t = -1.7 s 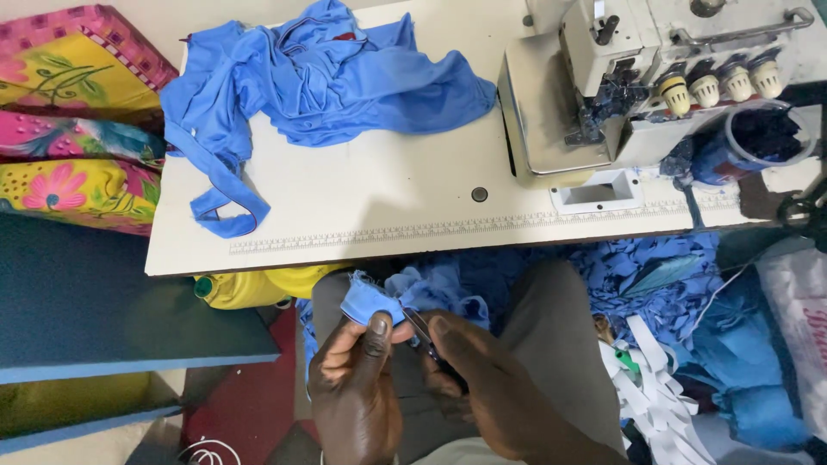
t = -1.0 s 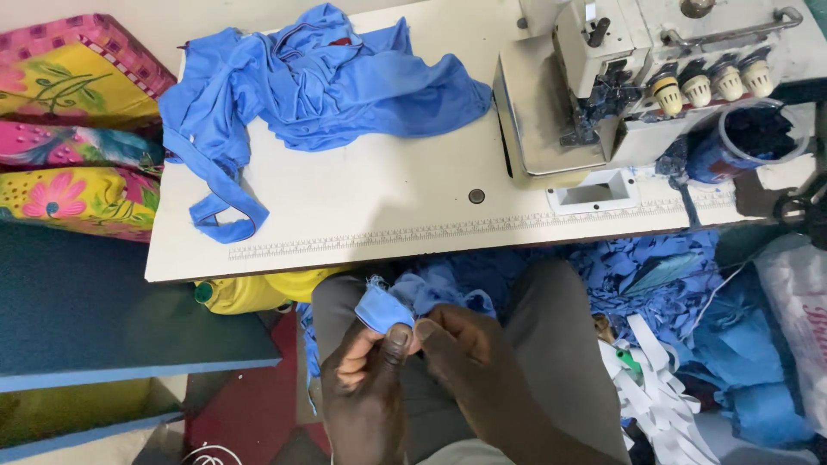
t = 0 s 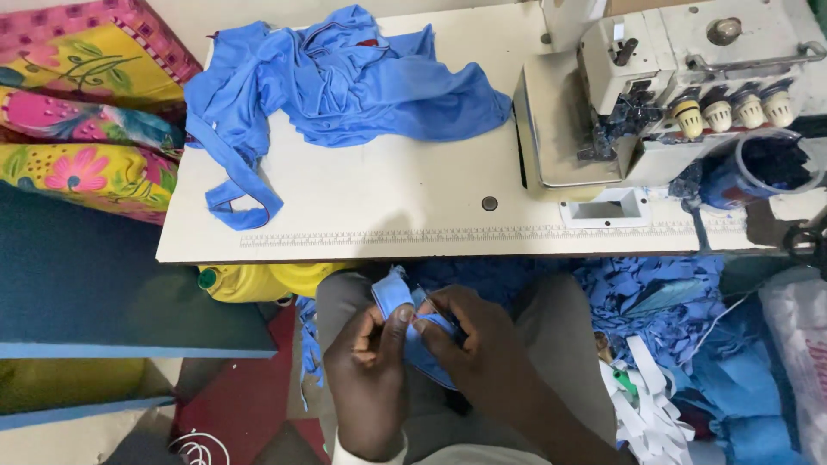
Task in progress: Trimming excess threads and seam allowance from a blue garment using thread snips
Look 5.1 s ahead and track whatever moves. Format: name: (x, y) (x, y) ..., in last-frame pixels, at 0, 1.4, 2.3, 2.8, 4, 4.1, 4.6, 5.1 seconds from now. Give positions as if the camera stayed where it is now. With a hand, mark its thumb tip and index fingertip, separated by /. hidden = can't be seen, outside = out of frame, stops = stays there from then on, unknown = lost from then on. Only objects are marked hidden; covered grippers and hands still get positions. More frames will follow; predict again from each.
black thread snips: hidden (431, 330) (451, 328) (484, 311) (459, 316) (477, 298) (440, 337) (446, 337)
blue garment with red trim: (434, 342) (446, 292) (452, 289) (441, 331) (441, 331) (437, 325) (454, 293) (462, 294)
blue fabric strip: (393, 296) (355, 296) (359, 298) (347, 301) (356, 298) (363, 298) stops
left hand: (404, 311)/(412, 308) (374, 303)/(380, 315) (389, 314)/(388, 309) (358, 307)/(364, 314) (365, 302)/(373, 305) (377, 302)/(382, 311) (381, 302)/(385, 315) (382, 305)/(386, 302)
right hand: (422, 320)/(422, 314) (448, 311)/(405, 332) (455, 298)/(452, 358) (431, 336)/(443, 300) (424, 323)/(426, 303) (441, 306)/(448, 278) (451, 319)/(411, 335) (452, 315)/(412, 333)

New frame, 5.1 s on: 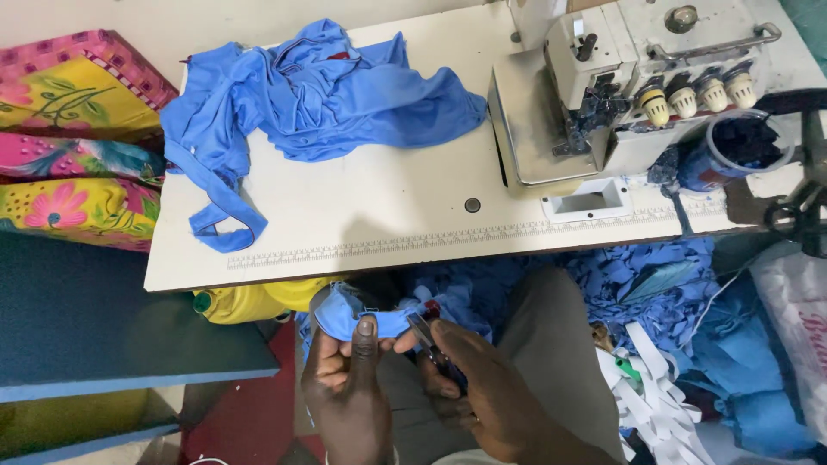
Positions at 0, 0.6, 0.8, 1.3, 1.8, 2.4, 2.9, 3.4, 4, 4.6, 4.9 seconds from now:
black thread snips: (433, 347) (443, 349) (445, 346) (449, 357) (473, 319) (435, 331) (446, 342) (436, 331) (477, 296) (427, 336) (434, 343)
blue garment with red trim: (446, 302) (449, 301) (450, 299) (449, 305) (439, 341) (423, 352) (413, 362) (421, 369) (433, 339) (433, 300) (446, 306)
blue fabric strip: (348, 315) (356, 319) (362, 324) (356, 331) (338, 321) (383, 318) (317, 300) (381, 319) (385, 313) stops
left hand: (366, 321)/(370, 317) (388, 333)/(382, 320) (394, 342)/(377, 322) (384, 349)/(382, 333) (356, 334)/(359, 330) (396, 325)/(409, 336) (322, 305)/(336, 327) (396, 325)/(398, 326) (379, 314)/(374, 338) (383, 318)/(395, 325) (394, 321)/(419, 322)
right hand: (437, 325)/(399, 346) (434, 312)/(423, 356) (432, 310)/(444, 363) (437, 311)/(432, 374) (424, 336)/(426, 305) (414, 340)/(416, 333) (418, 343)/(414, 343) (404, 333)/(410, 324) (465, 302)/(443, 284) (440, 325)/(403, 340) (438, 320)/(405, 343)

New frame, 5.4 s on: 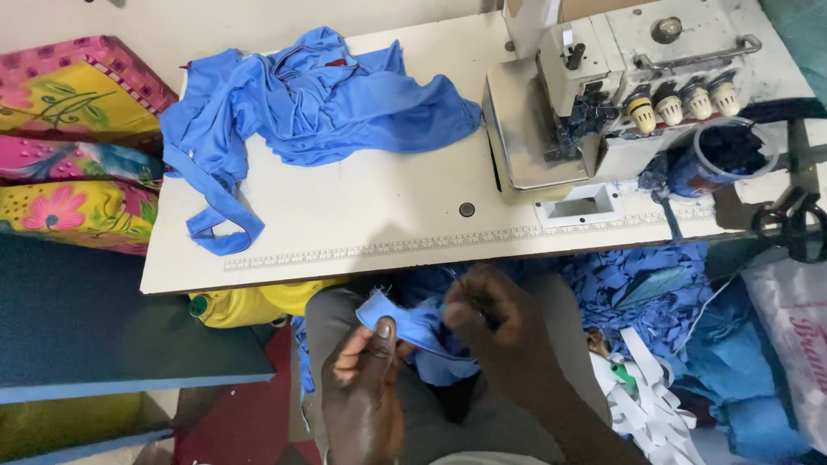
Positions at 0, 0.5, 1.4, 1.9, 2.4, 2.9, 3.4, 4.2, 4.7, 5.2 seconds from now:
black thread snips: (478, 304) (438, 321) (438, 329) (427, 333) (436, 341) (441, 349) (451, 347) (442, 326) (446, 328) hidden
blue garment with red trim: (439, 342) (428, 370) (419, 323) (434, 305) (443, 306) (443, 305) (445, 309) (417, 358) (411, 353) (418, 333)
blue fabric strip: (385, 314) (389, 311) (374, 308) (369, 311) (370, 318) (376, 322) (381, 325) (372, 311) (360, 308) (368, 309)
left hand: (384, 324)/(383, 355) (410, 329)/(409, 322) (377, 311)/(385, 326) (380, 319)/(391, 316) (390, 331)/(389, 316) (396, 334)/(401, 321) (397, 338)/(399, 326) (382, 322)/(386, 344) (364, 308)/(370, 325) (382, 311)/(388, 322)
right hand: (449, 306)/(451, 310) (415, 319)/(423, 332) (453, 319)/(413, 337) (442, 323)/(402, 340) (441, 319)/(426, 354) (436, 312)/(415, 345) (437, 306)/(436, 363) (415, 331)/(425, 331) (412, 331)/(420, 349) (464, 312)/(429, 312)

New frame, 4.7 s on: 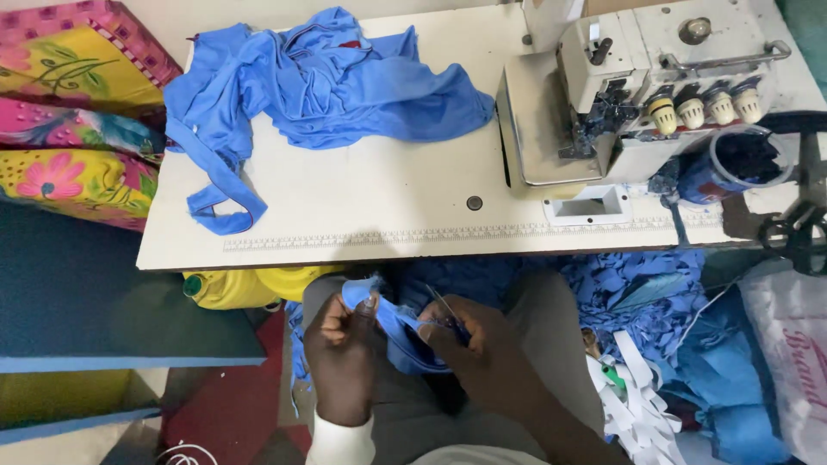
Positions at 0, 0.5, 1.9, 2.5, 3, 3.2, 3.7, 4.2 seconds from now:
black thread snips: (454, 320) hidden (471, 289) (451, 312) (460, 319) (467, 293) (435, 313) (434, 313)
blue garment with red trim: (416, 344) (425, 324) (434, 324) (432, 337) (430, 341) (439, 327) (440, 284) (444, 286)
blue fabric strip: (366, 296) (375, 296) (377, 307) (396, 299) (377, 287) (381, 289) (371, 290) (371, 294)
left hand: (370, 296)/(375, 313) (389, 300)/(395, 311) (390, 314)/(395, 314) (404, 309)/(415, 318) (383, 286)/(395, 302) (389, 290)/(398, 313) (385, 292)/(394, 289) (386, 300)/(393, 291)
right hand: (420, 321)/(425, 340) (478, 305)/(438, 303) (475, 278)/(478, 324) (421, 309)/(423, 317) (425, 310)/(433, 317) (438, 297)/(446, 304) (452, 309)/(409, 320) (453, 305)/(406, 317)

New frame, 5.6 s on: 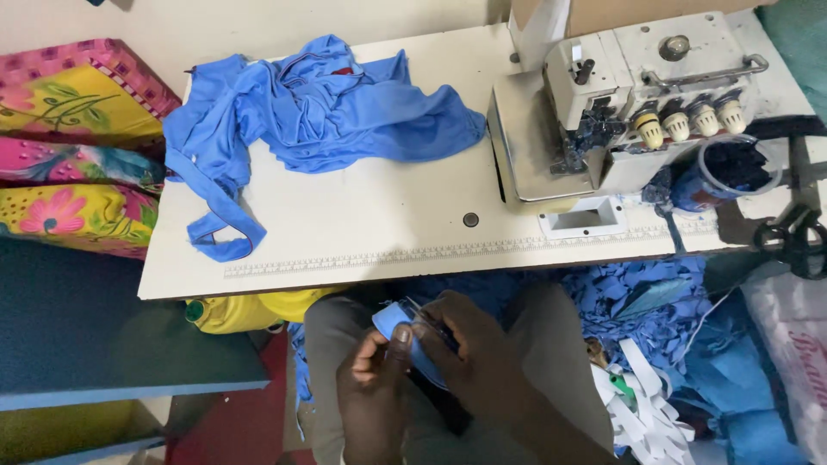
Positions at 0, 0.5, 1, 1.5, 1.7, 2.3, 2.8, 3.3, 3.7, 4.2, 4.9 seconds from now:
black thread snips: (434, 325) (462, 350) hidden hidden hidden (424, 346) (426, 353) (439, 362) (453, 355) (445, 336) (462, 363)
blue garment with red trim: (429, 359) (422, 365) (427, 356) (428, 354) (437, 342) (432, 306) (439, 316) (440, 311) (441, 321) (419, 344) (426, 355)
blue fabric strip: (393, 320) (324, 319) (367, 322) (381, 323) (383, 319) (365, 318) (366, 319) (376, 322) (372, 325) (369, 320) (323, 314)
left hand: (403, 332)/(410, 341) (301, 303)/(313, 321) (351, 309)/(358, 329) (387, 321)/(395, 332) (385, 318)/(390, 346) (372, 318)/(393, 341) (374, 323)/(387, 317) (392, 334)/(396, 319) (371, 333)/(384, 344) (381, 328)/(389, 340) (296, 302)/(303, 301)
right hand: (416, 329)/(423, 332) (437, 341)/(438, 359) (406, 341)/(406, 343) (415, 339)/(413, 338) (428, 320)/(427, 320) (438, 333)/(391, 346) (433, 329)/(402, 341) (428, 326)/(410, 365) (437, 314)/(442, 365) (414, 335)/(424, 334) (429, 353)/(434, 370)

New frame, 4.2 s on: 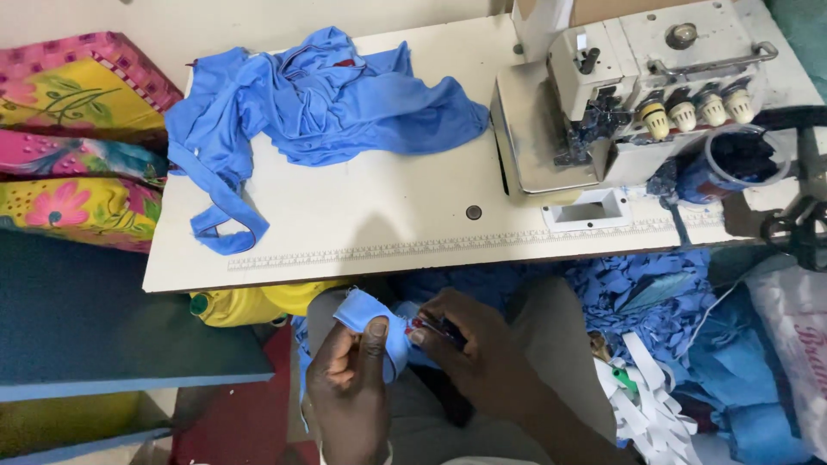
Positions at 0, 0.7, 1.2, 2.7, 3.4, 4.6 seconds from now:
black thread snips: (445, 331) (462, 358) (525, 284) (517, 288) (456, 320) (518, 266)
blue garment with red trim: (419, 338) (426, 350) (477, 334) (479, 337) (445, 387) (451, 323)
blue fabric strip: (368, 315) (322, 310) (184, 378) hidden hidden hidden
left hand: (380, 323)/(389, 335) (295, 298)/(302, 297) (139, 345)/(168, 342) (277, 352)/(264, 322) (411, 321)/(425, 330) (309, 298)/(315, 292)
right hand: (414, 330)/(423, 328) (428, 347)/(433, 365) (492, 299)/(492, 294) (481, 297)/(482, 298) (430, 344)/(418, 315) (482, 265)/(493, 283)

